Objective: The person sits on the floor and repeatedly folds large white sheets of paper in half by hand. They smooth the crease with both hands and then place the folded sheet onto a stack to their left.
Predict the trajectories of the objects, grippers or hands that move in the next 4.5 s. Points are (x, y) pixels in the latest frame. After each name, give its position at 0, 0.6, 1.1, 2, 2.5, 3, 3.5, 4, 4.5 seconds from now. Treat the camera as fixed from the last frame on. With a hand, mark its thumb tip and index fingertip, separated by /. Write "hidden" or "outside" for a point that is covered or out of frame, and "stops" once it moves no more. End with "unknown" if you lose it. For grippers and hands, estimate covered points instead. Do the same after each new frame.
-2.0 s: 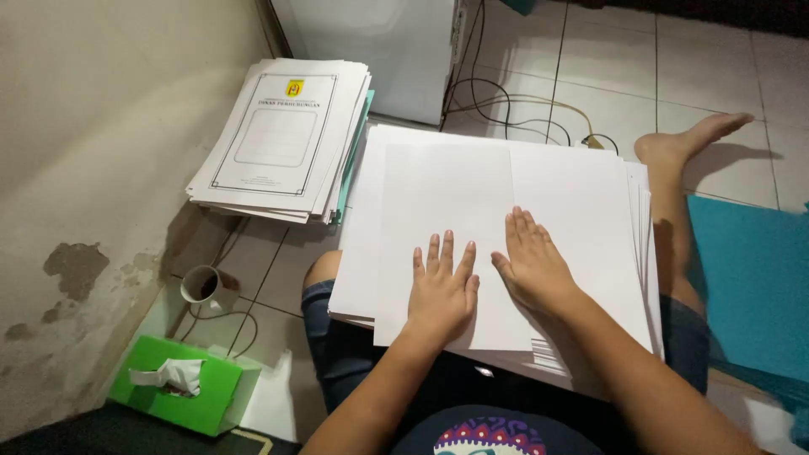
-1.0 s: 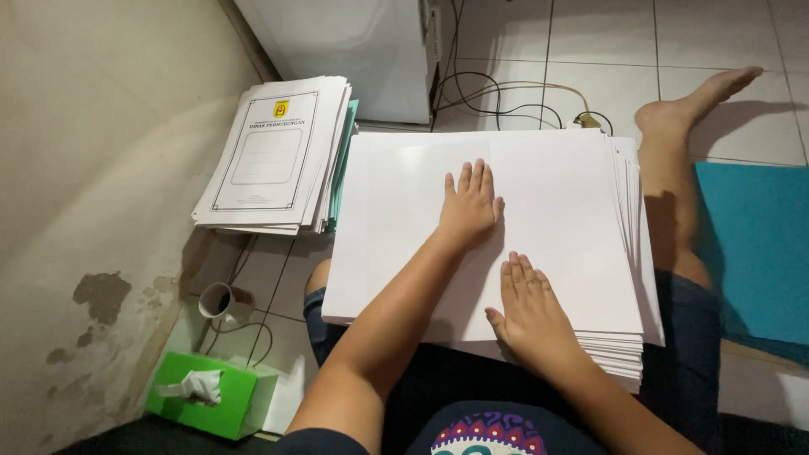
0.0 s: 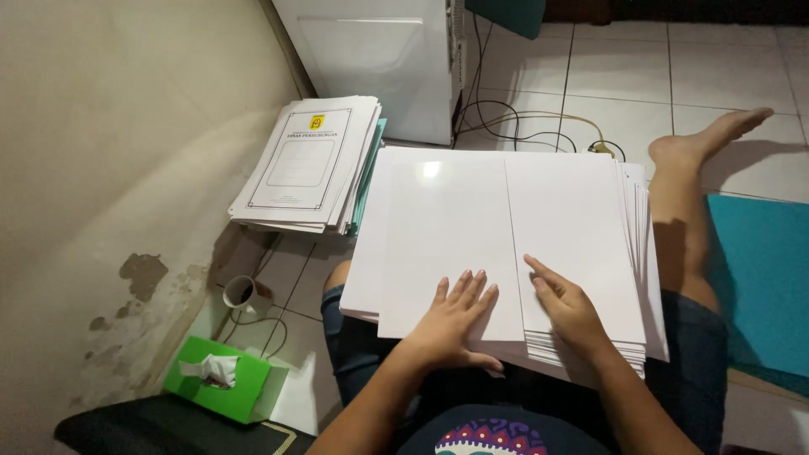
white printed folder sheet: (450, 245) (433, 227) (304, 129) (303, 156) stops
white printed folder sheet: (562, 234) (562, 234) (562, 234) (491, 233) (496, 231) (500, 231) (492, 231) (506, 234) (493, 228)
left hand: (501, 372)/(495, 287) (449, 306)/(456, 287) (235, 209)/(237, 214) (517, 291)/(518, 263) (516, 290)/(521, 264) (514, 289)/(519, 261) (509, 289)/(514, 262) (516, 297)/(521, 272) (484, 280)/(489, 256)
right hand: (537, 281)/(526, 255) (539, 289)/(530, 286) (515, 283)/(507, 288) (627, 309)/(641, 289) (626, 316)/(653, 293) (641, 297)/(647, 257) (642, 307)/(638, 296) (667, 342)/(665, 312) (558, 288)/(544, 298)

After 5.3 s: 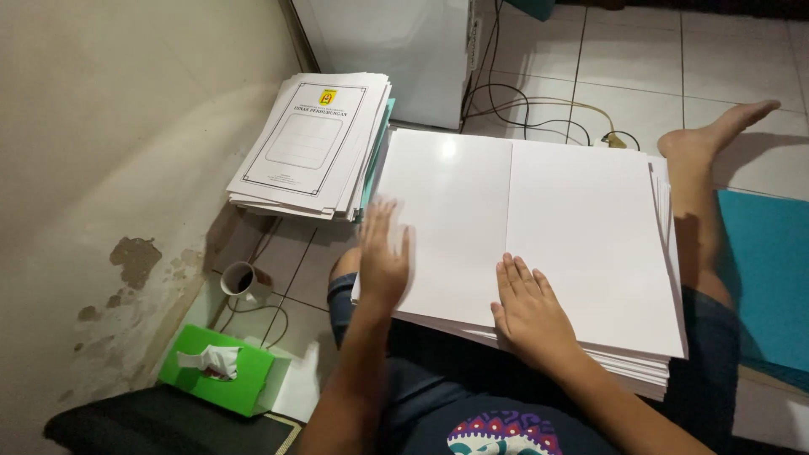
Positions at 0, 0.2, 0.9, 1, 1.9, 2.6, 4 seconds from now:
white printed folder sheet: (445, 227) (438, 221) (440, 217) (441, 220) (432, 227) (438, 223) (497, 250)
left hand: (412, 230)/(400, 202) (489, 251)/(490, 223) (474, 245)/(479, 217) (474, 246)/(479, 217) (518, 161)/(510, 135) (502, 354)/(507, 281) (532, 369)/(558, 319)
right hand: (491, 303)/(498, 267) (488, 299)/(495, 264) (488, 179)/(501, 154) (488, 217)/(500, 187) (481, 303)/(492, 258) (540, 276)/(514, 258) (502, 283)/(504, 245)

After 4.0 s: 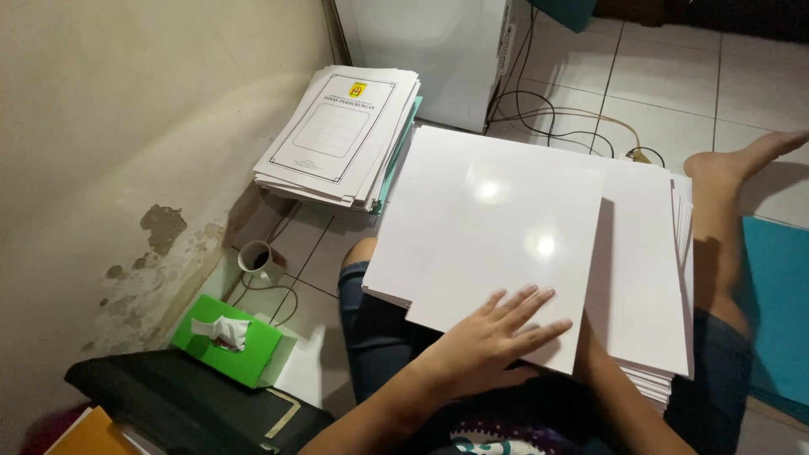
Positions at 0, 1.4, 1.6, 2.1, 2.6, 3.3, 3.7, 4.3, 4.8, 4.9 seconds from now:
white printed folder sheet: (512, 253) (326, 125) stops
white printed folder sheet: (632, 259) (632, 259) (632, 259) (542, 230) (557, 233) (475, 229) (472, 228) (473, 227) stops
left hand: (536, 371)/(566, 324) (320, 182)/(276, 186) (452, 227)/(455, 205) (541, 302)/(546, 276) (540, 309)/(547, 275) (397, 217)/(399, 203) (508, 276)/(504, 245) (508, 269)/(504, 243) (541, 207)/(536, 178) (547, 186)/(542, 160)
right hand: (514, 284)/(519, 247) (504, 292)/(504, 263) (563, 296)/(566, 271) (695, 340)/(703, 315) (630, 309)/(616, 273) (518, 302)/(531, 269) (516, 274)/(532, 244) (516, 217)/(532, 191) (510, 315)/(524, 272) (510, 317)/(526, 272)

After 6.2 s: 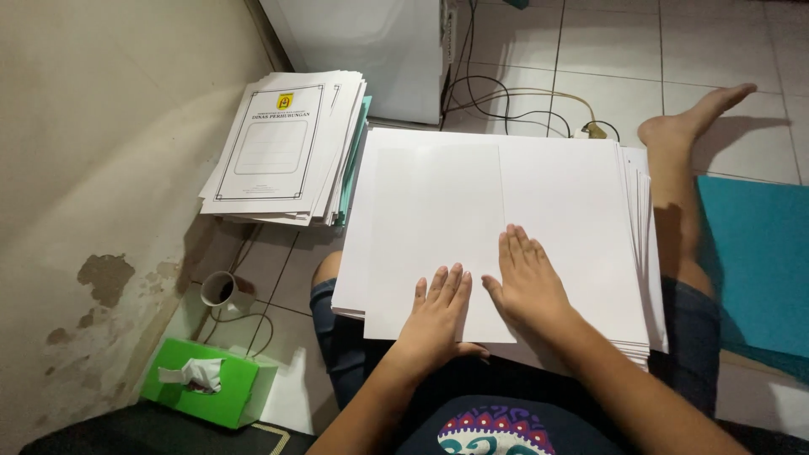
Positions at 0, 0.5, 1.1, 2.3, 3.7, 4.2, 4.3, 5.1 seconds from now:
white printed folder sheet: (439, 238) (441, 226) (444, 150) (265, 148) stops
white printed folder sheet: (566, 227) (566, 227) (566, 227) (487, 230) (504, 226) (517, 233) (495, 242) (474, 246)
left hand: (486, 357)/(469, 275) (448, 295)/(459, 268) (376, 262)/(371, 271) (537, 308)/(539, 282) (565, 246)/(559, 250) (428, 245)/(463, 257) (391, 238)/(434, 248) (523, 298)/(519, 264)
right hand: (482, 274)/(503, 238) (553, 281)/(528, 263) (489, 243)/(486, 252) (613, 306)/(630, 286) (659, 309)/(661, 285) (546, 356)/(545, 305) (525, 383)/(503, 319) (529, 311)/(536, 274)

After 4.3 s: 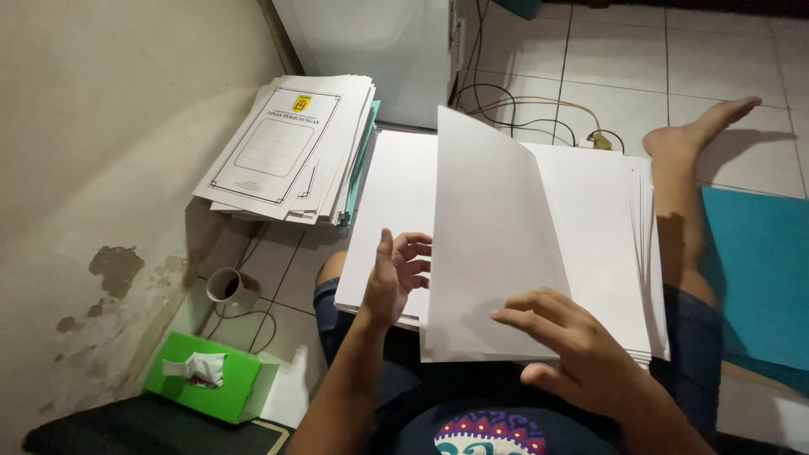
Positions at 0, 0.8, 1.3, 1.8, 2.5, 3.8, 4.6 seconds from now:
white printed folder sheet: (493, 240) (472, 246) (474, 245) (472, 244) (468, 247) (475, 248) (508, 209)
left hand: (392, 233)/(433, 244) (519, 297)/(517, 264) (514, 289)/(510, 257) (510, 282)/(508, 251) (523, 175)/(512, 150) (509, 360)/(501, 278) (421, 288)/(433, 303)
right hand: (517, 374)/(498, 313) (526, 311)/(533, 275) (508, 192)/(523, 167) (513, 262)/(527, 229) (523, 324)/(535, 279) (502, 189)/(518, 157) (525, 285)/(529, 253)

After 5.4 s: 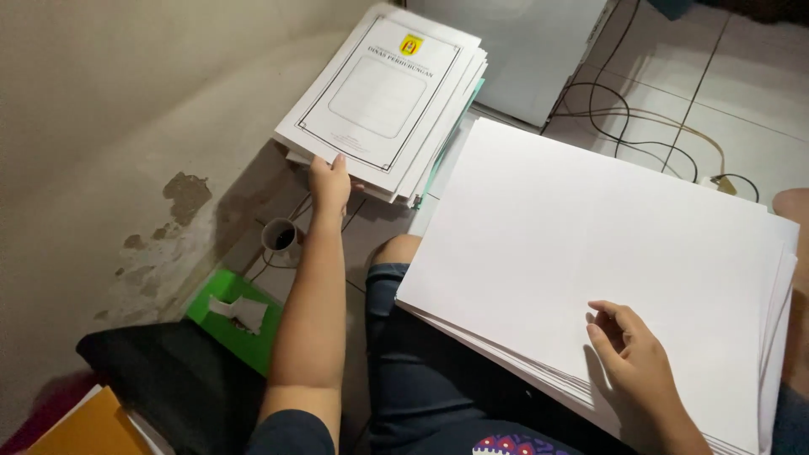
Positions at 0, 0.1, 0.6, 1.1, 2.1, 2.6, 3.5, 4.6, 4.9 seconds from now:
white printed folder sheet: (379, 96) (377, 110) stops
white printed folder sheet: (594, 265) (594, 265) (605, 271) (607, 277) (684, 298) (581, 275) (559, 260) (571, 262) (569, 262)
left hand: (336, 155)/(338, 169) (332, 156)/(327, 167) (456, 264)/(424, 239) (433, 251)/(429, 241) (482, 275)/(474, 260) (487, 280)/(472, 262) (609, 345)/(607, 304) (663, 205)/(669, 177) (650, 209)/(647, 178)
right hand: (593, 331)/(586, 309) (592, 329)/(583, 312) (670, 365)/(688, 342) (717, 411)/(757, 401) outside (616, 361)/(636, 320) (619, 219)/(643, 194) (595, 368)/(623, 323) (592, 367)/(615, 324)

